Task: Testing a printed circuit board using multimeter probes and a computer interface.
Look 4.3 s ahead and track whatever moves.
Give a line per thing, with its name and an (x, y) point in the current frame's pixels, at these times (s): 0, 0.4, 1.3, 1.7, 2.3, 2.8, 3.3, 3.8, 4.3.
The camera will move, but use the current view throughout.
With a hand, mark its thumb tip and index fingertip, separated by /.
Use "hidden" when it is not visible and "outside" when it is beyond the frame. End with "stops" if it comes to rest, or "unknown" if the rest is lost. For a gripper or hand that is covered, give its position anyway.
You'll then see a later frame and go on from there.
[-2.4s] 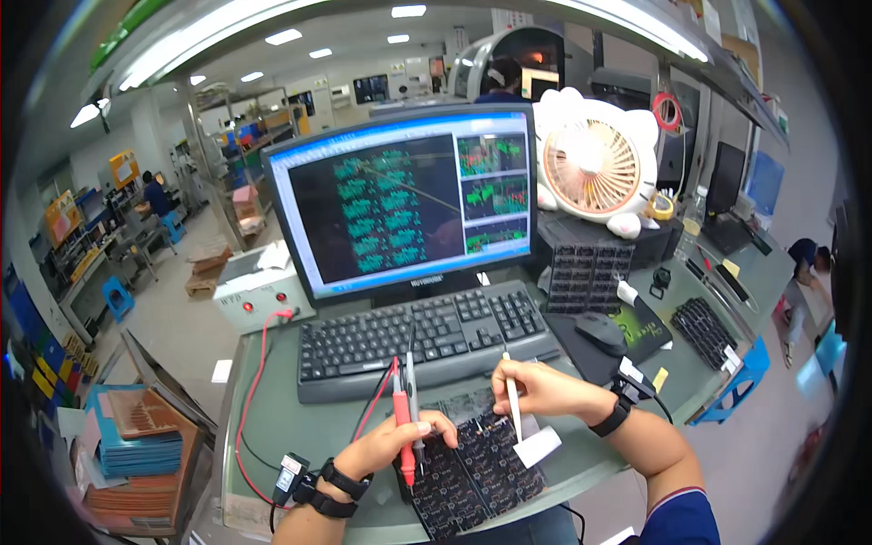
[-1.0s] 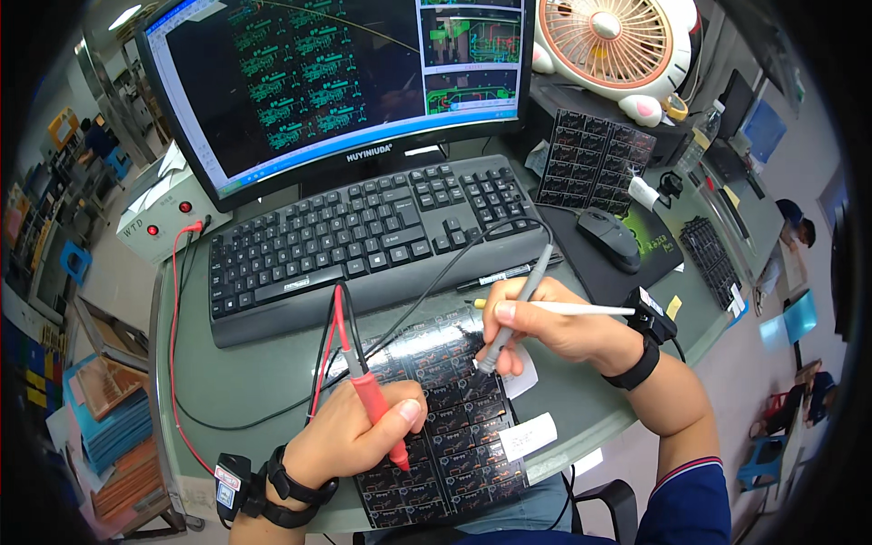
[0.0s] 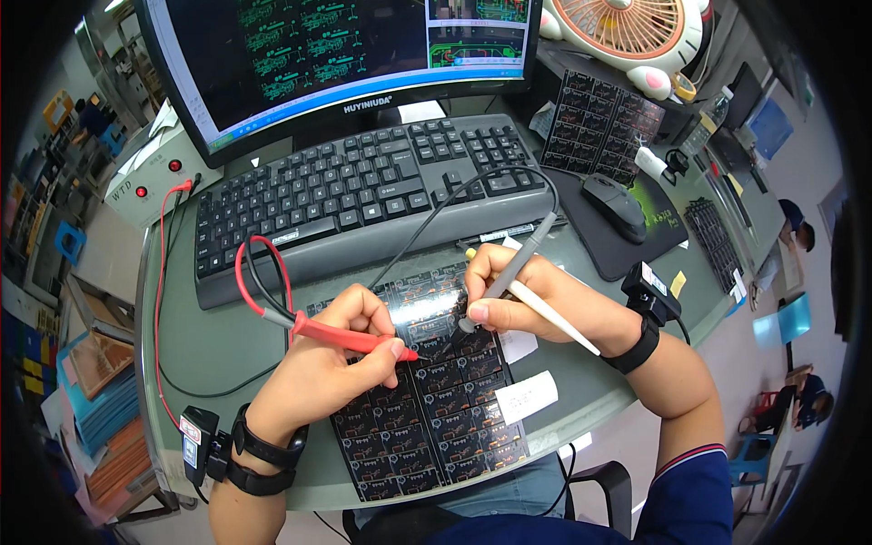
white pen-shaped knife: (542, 308) (541, 314) (534, 322) (526, 312) (529, 320) (524, 313) (531, 315) stops

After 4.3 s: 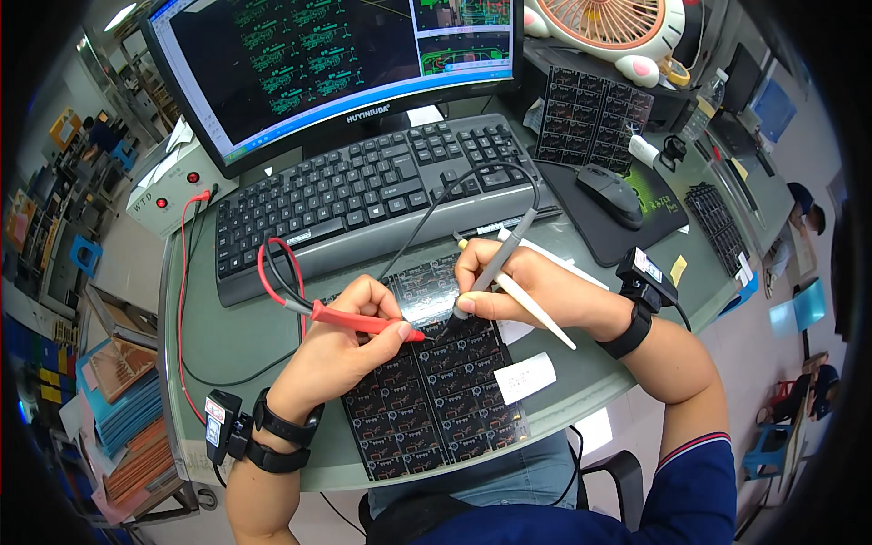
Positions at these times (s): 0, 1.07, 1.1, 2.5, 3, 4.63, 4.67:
red multimeter probe: (362, 323) (359, 316) (357, 314) hidden hidden (318, 288) (319, 287)
gray multimeter probe: (495, 266) (420, 209) (398, 213) hidden hidden (293, 250) (295, 249)
white pen-shaped knife: (526, 300) (453, 269) (433, 277) (337, 286) (336, 288) (554, 302) (555, 302)
black circuit board panel with white label: (431, 384) (431, 384) (431, 384) (230, 318) (200, 338) (469, 373) (469, 373)
left hand: (408, 328)/(393, 318) (408, 324)/(406, 297) (406, 324)/(406, 298) (203, 275)/(212, 278) (178, 301)/(190, 281) (355, 280)/(371, 295) (357, 280)/(373, 296)
right hand: (462, 309)/(472, 294) (406, 269)/(424, 249) (383, 275)/(402, 249) (311, 278)/(311, 264) (284, 294)/(295, 293) (510, 313)/(515, 275) (510, 313)/(516, 276)

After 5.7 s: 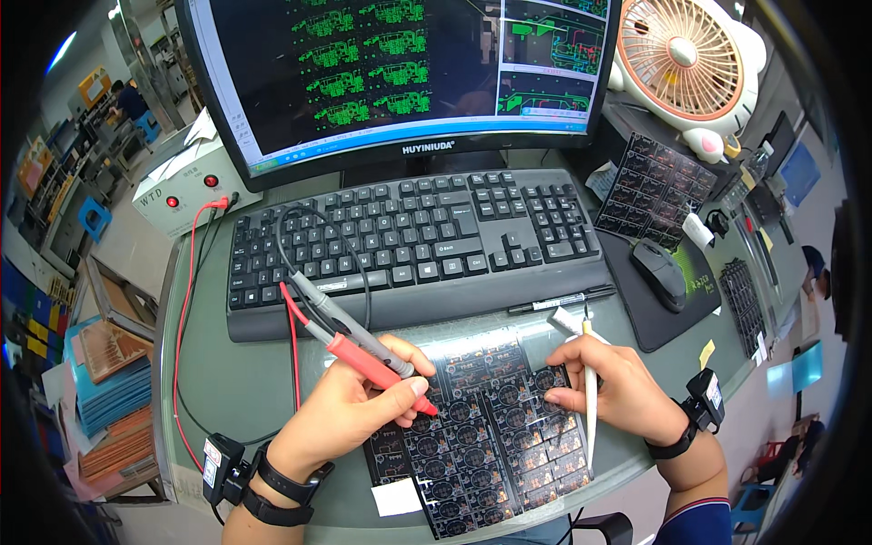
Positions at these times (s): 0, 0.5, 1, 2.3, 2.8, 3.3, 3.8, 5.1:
red multimeter probe: (373, 369) (375, 373) (375, 374) (378, 375) (374, 384) (395, 413) (385, 379) (359, 360)
gray multimeter probe: (352, 326) (353, 330) (352, 331) (359, 330) (371, 325) (406, 358) (366, 324) (341, 316)
white pen-shaped knife: (591, 398) (592, 398) (591, 399) (589, 395) (594, 388) (634, 355) hidden (685, 191)
black circuit board panel with white label: (496, 452) (496, 454) (495, 455) (495, 453) (500, 450) (546, 436) (545, 289) (635, 194)
left hand: (423, 383)/(427, 371) (426, 387)/(429, 375) (427, 389)/(428, 377) (428, 388)/(428, 376) (413, 375)/(434, 394) (433, 401)/(460, 420) (399, 353)/(456, 336) (368, 325)/(411, 321)
right hand: (550, 401)/(555, 363) (549, 404)/(554, 367) (548, 404)/(554, 368) (549, 402)/(556, 369) (552, 396)/(563, 365) (583, 336)/(599, 325) (622, 347)/(580, 313) (678, 177)/(691, 171)

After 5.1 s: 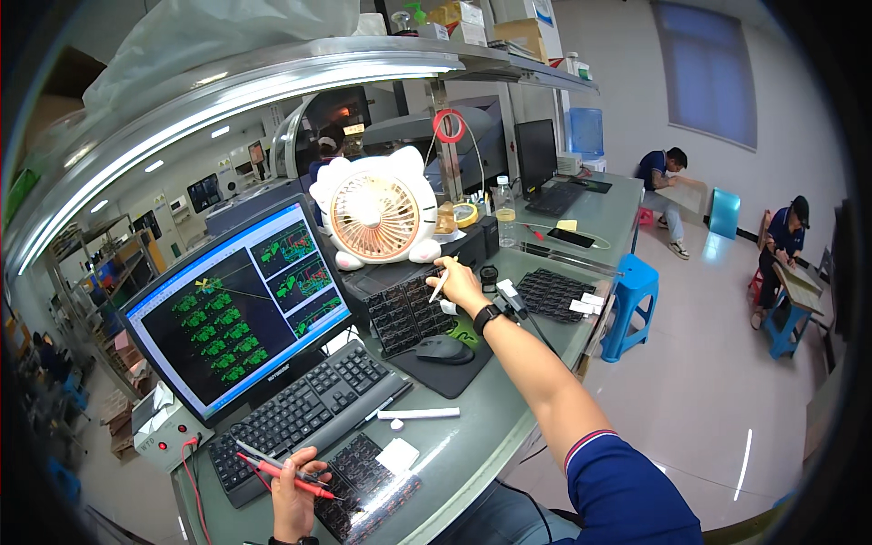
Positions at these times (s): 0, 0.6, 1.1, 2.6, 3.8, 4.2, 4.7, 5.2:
white pen-shaped knife: (440, 283) (568, 275) (535, 314) hidden (397, 398) (398, 403) (399, 405) (396, 352)
black circuit board panel with white label: (410, 315) (538, 273) (545, 295) stops
left hand: (283, 459)/(307, 454) (289, 458)/(308, 451) (285, 460)/(304, 454) (278, 453)/(306, 450) (297, 460)/(327, 471) stops
right hand: (427, 282)/(437, 268) (563, 252)/(567, 254) (527, 316)/(533, 304) (604, 319)/(602, 320) (367, 397)/(358, 380) (367, 403)/(360, 392) (367, 404)/(359, 397) (365, 344)/(359, 343)

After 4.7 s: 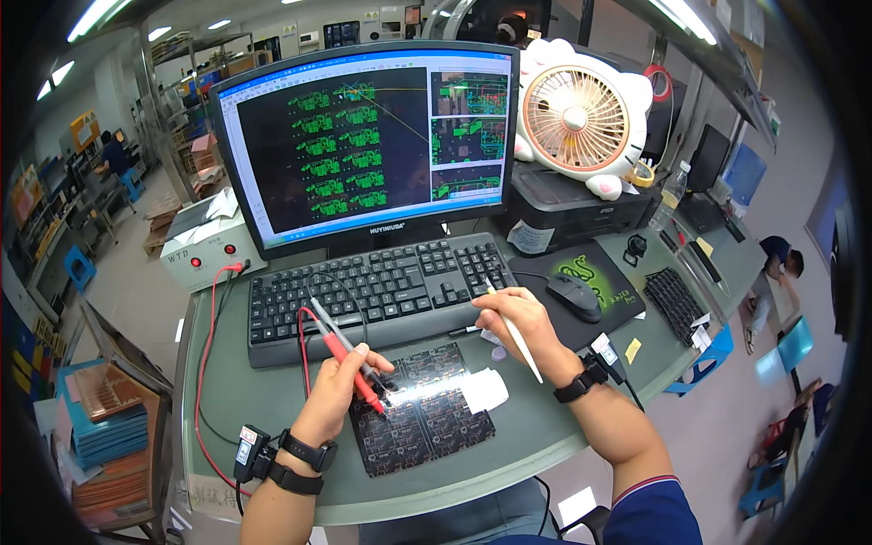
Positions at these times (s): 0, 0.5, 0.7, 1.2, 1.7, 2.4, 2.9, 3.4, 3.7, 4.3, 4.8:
white pen-shaped knife: (518, 337) (544, 276) (540, 281) (512, 291) (513, 271) (525, 292) (471, 269) (462, 270) (534, 276) (528, 293) (533, 300)
right hand: (482, 316)/(478, 304) (516, 249)/(509, 243) (518, 255)/(513, 249) (490, 274)/(488, 269) (497, 254)/(498, 250) (504, 272)/(502, 262) (449, 250)/(444, 248) (441, 255)/(440, 247) (520, 251)/(516, 249) (512, 272)/(510, 266) (521, 276)/(519, 269)

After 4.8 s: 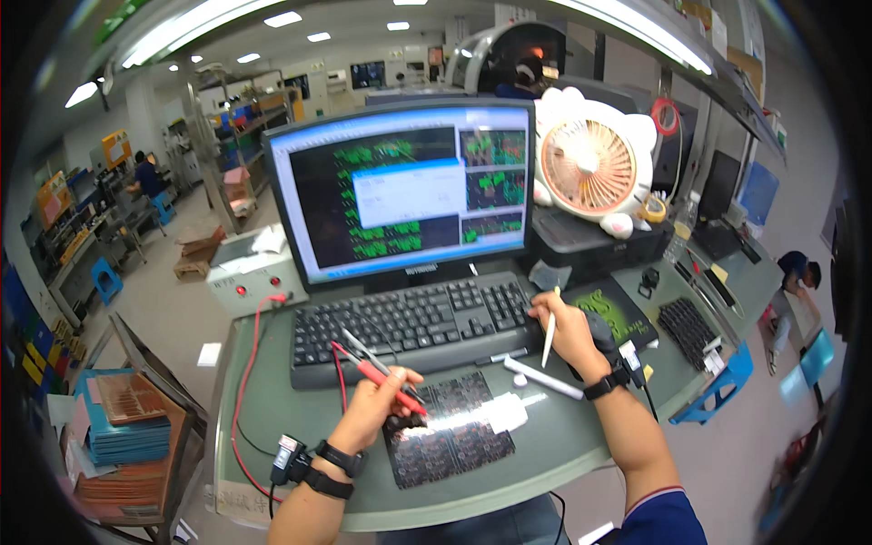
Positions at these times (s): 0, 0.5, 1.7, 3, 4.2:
red multimeter probe: (388, 386) (375, 383) (366, 385) (402, 422) (388, 416)
gray multimeter probe: (373, 361) (351, 361) (347, 347) (412, 384) (400, 388)
white pen-shaped knife: (550, 331) (547, 330) (545, 335) (509, 378) (518, 399)
black circuit board panel with white label: (447, 429) (447, 429) (447, 429) (453, 441) (453, 449)
left hand: (399, 369)/(417, 383) (399, 380)/(400, 377) (371, 368)/(389, 373) (426, 412)/(427, 434) (412, 419)/(407, 442)
right hand: (539, 309)/(538, 302) (538, 307)/(536, 301) (533, 315)/(530, 305) (490, 381)/(495, 372) (494, 405)/(500, 394)

